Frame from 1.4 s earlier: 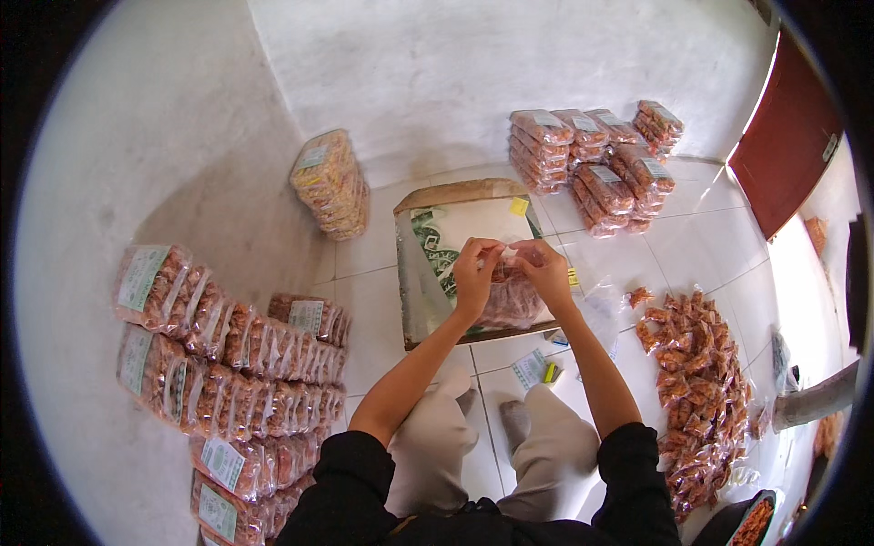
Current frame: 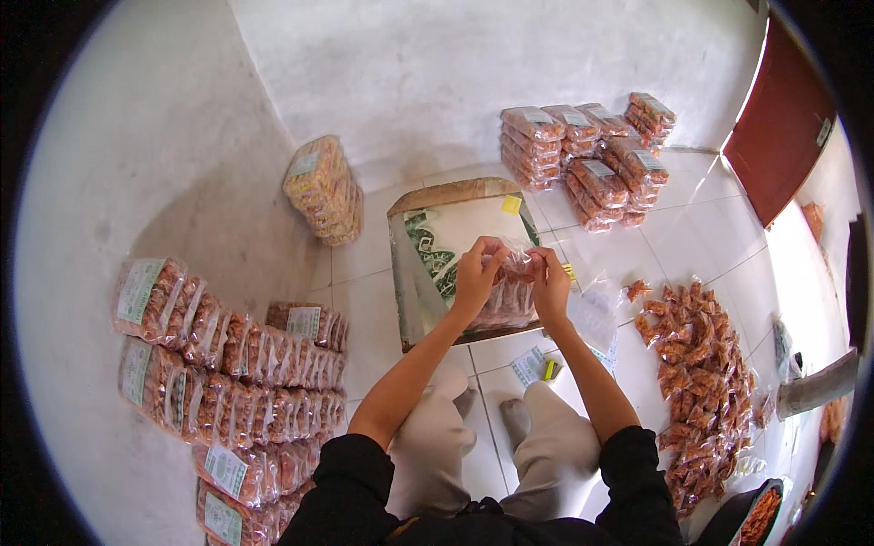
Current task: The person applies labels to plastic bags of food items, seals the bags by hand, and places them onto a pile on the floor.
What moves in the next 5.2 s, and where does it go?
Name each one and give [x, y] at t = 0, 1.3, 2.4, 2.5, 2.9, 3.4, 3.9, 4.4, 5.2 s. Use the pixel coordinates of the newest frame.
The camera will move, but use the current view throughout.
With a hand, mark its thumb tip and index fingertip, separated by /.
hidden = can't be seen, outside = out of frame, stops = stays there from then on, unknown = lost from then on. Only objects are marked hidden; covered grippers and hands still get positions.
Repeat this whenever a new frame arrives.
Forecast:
left hand: [508, 251]/[502, 253] [516, 258]/[505, 257] [511, 252]/[504, 256] [513, 254]/[507, 256] [516, 259]/[508, 250] [525, 282]/[487, 231] [510, 264]/[518, 240] [488, 252]/[493, 255] [521, 254]/[517, 250]
right hand: [534, 260]/[532, 254] [523, 241]/[528, 247] [526, 296]/[530, 265] [526, 291]/[532, 259] [537, 267]/[542, 251] [534, 265]/[532, 248] [551, 267]/[552, 252] [553, 254]/[558, 244] [546, 273]/[557, 237]

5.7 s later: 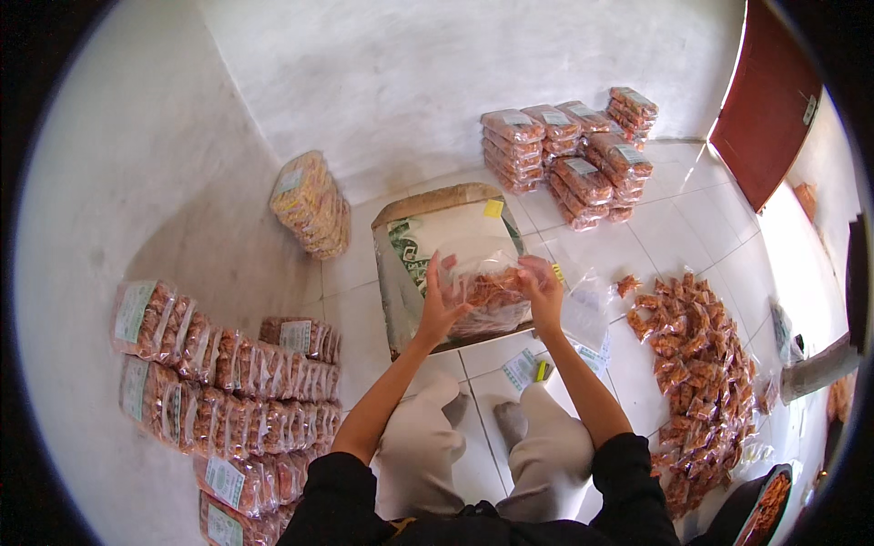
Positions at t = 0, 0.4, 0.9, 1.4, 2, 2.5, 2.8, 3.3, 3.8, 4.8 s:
left hand: [473, 305]/[435, 253] [488, 282]/[472, 262] [459, 248]/[465, 247] [495, 253]/[485, 254] [492, 250]/[484, 253] [487, 237]/[480, 245] [489, 247]/[481, 254] [494, 253]/[489, 254] [499, 251]/[491, 242] [492, 251]/[483, 250]
right hand: [520, 271]/[521, 262] [522, 245]/[529, 263] [520, 237]/[526, 254] [533, 233]/[528, 248] [534, 234]/[531, 251] [508, 298]/[525, 260] [498, 281]/[519, 244] [498, 277]/[499, 254] [502, 265]/[497, 259] [501, 257]/[507, 255]

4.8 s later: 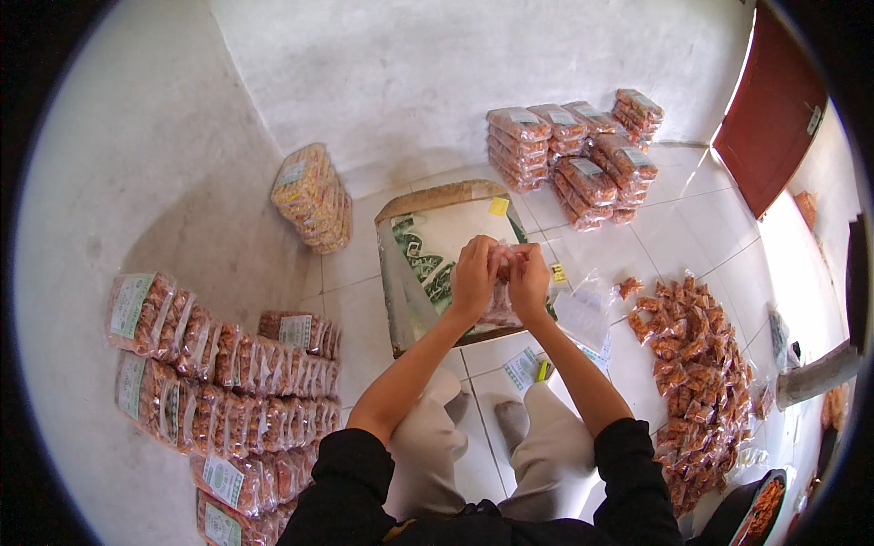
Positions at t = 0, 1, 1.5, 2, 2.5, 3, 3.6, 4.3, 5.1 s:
left hand: [501, 249]/[492, 248] [502, 248]/[495, 248] [499, 247]/[493, 248] [501, 248]/[494, 252] [502, 248]/[494, 251] [500, 247]/[493, 251] [500, 247]/[493, 248] [500, 244]/[494, 246] [517, 305]/[489, 265]
right hand: [509, 255]/[515, 253] [515, 256]/[515, 254] [513, 244]/[515, 252] [516, 233]/[515, 242] [526, 255]/[529, 261] [519, 255]/[523, 257] [514, 244]/[518, 253] [519, 241]/[515, 253] [528, 241]/[521, 255]

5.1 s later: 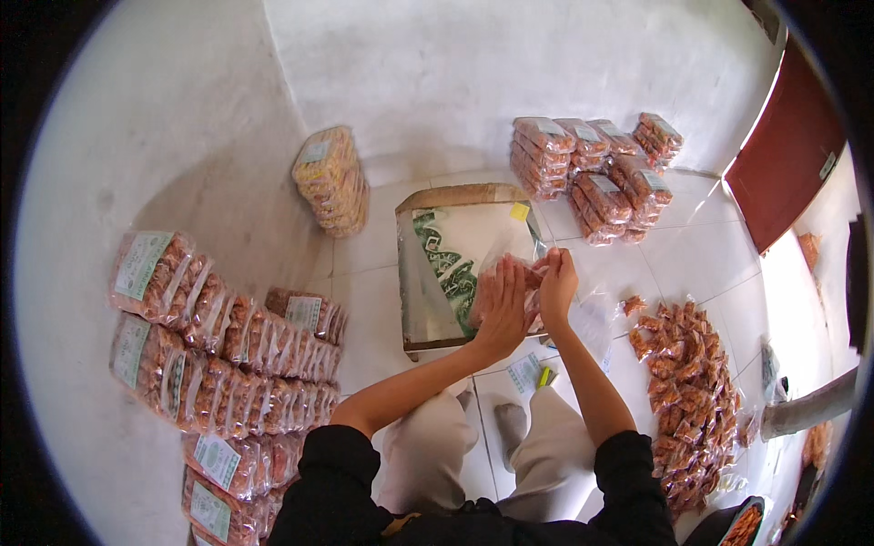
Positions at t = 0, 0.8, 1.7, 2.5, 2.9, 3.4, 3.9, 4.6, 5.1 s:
left hand: [537, 307]/[516, 266] [512, 233]/[514, 226] [535, 276]/[531, 254] [532, 268]/[518, 242] [529, 262]/[516, 241] [531, 274]/[518, 254] [534, 273]/[523, 261] [535, 272]/[525, 265] [539, 259]/[527, 255]
right hand: [555, 247]/[545, 260] [556, 249]/[547, 262] [558, 246]/[549, 260] [553, 242]/[550, 250] [541, 253]/[544, 245] [542, 252]/[541, 254] [543, 252]/[540, 257] [544, 247]/[544, 253] [547, 285]/[553, 257]

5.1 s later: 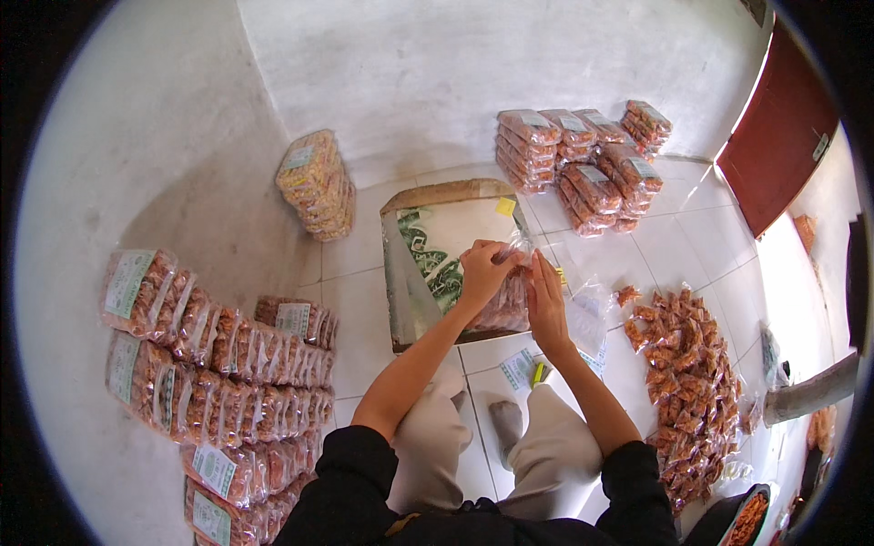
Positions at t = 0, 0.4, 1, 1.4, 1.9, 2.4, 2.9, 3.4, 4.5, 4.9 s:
clear plastic bag of snack packets: [507, 293] [502, 297] [496, 297] [488, 299] [501, 295] [505, 296] [502, 298] [500, 296] [505, 299] [513, 295]
left hand: [521, 256]/[509, 252] [514, 262]/[505, 256] [515, 250]/[508, 243] [481, 212]/[469, 208] [515, 244]/[497, 247] [515, 248]/[497, 254] [513, 248]/[495, 257] [502, 314]/[504, 275] [510, 278]/[504, 248] [507, 272]/[501, 250]
right hand: [530, 282]/[535, 254] [519, 269]/[521, 250] [520, 267]/[534, 255] [515, 267]/[527, 260] [518, 266]/[522, 253] [528, 281]/[530, 266] [508, 278]/[515, 271] [512, 275]/[512, 273] [518, 272]/[522, 270] [533, 255]/[534, 251]

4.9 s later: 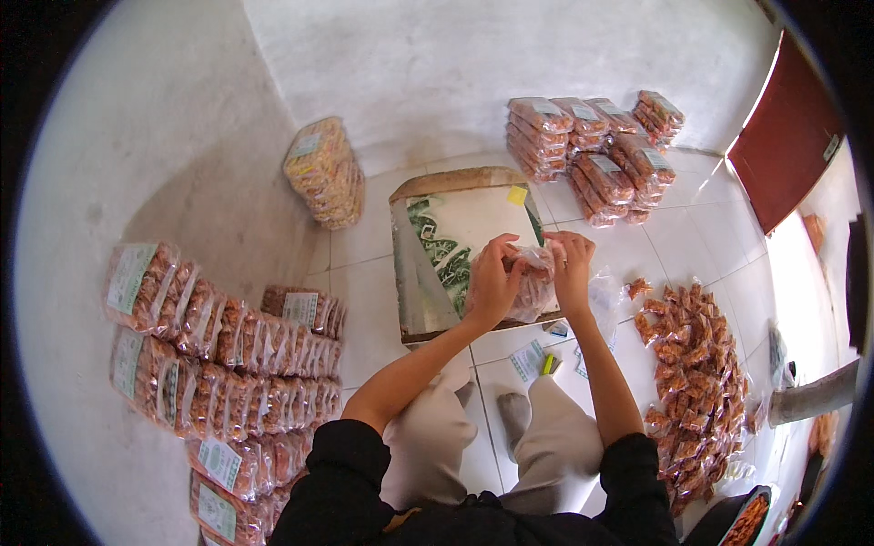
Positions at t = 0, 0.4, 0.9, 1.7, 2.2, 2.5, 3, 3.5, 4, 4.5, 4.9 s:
left hand: [521, 262]/[516, 239] [519, 265]/[517, 246] [520, 265]/[508, 257] [522, 265]/[519, 255] stops
right hand: [549, 246]/[550, 241] [534, 258]/[537, 253] [529, 249]/[535, 251] [531, 250]/[534, 249] [532, 266]/[533, 256] [534, 269]/[537, 261] [534, 261]/[533, 260] [554, 249]/[547, 244] [536, 265]/[537, 260] [550, 273]/[549, 263] [538, 269]/[541, 266]

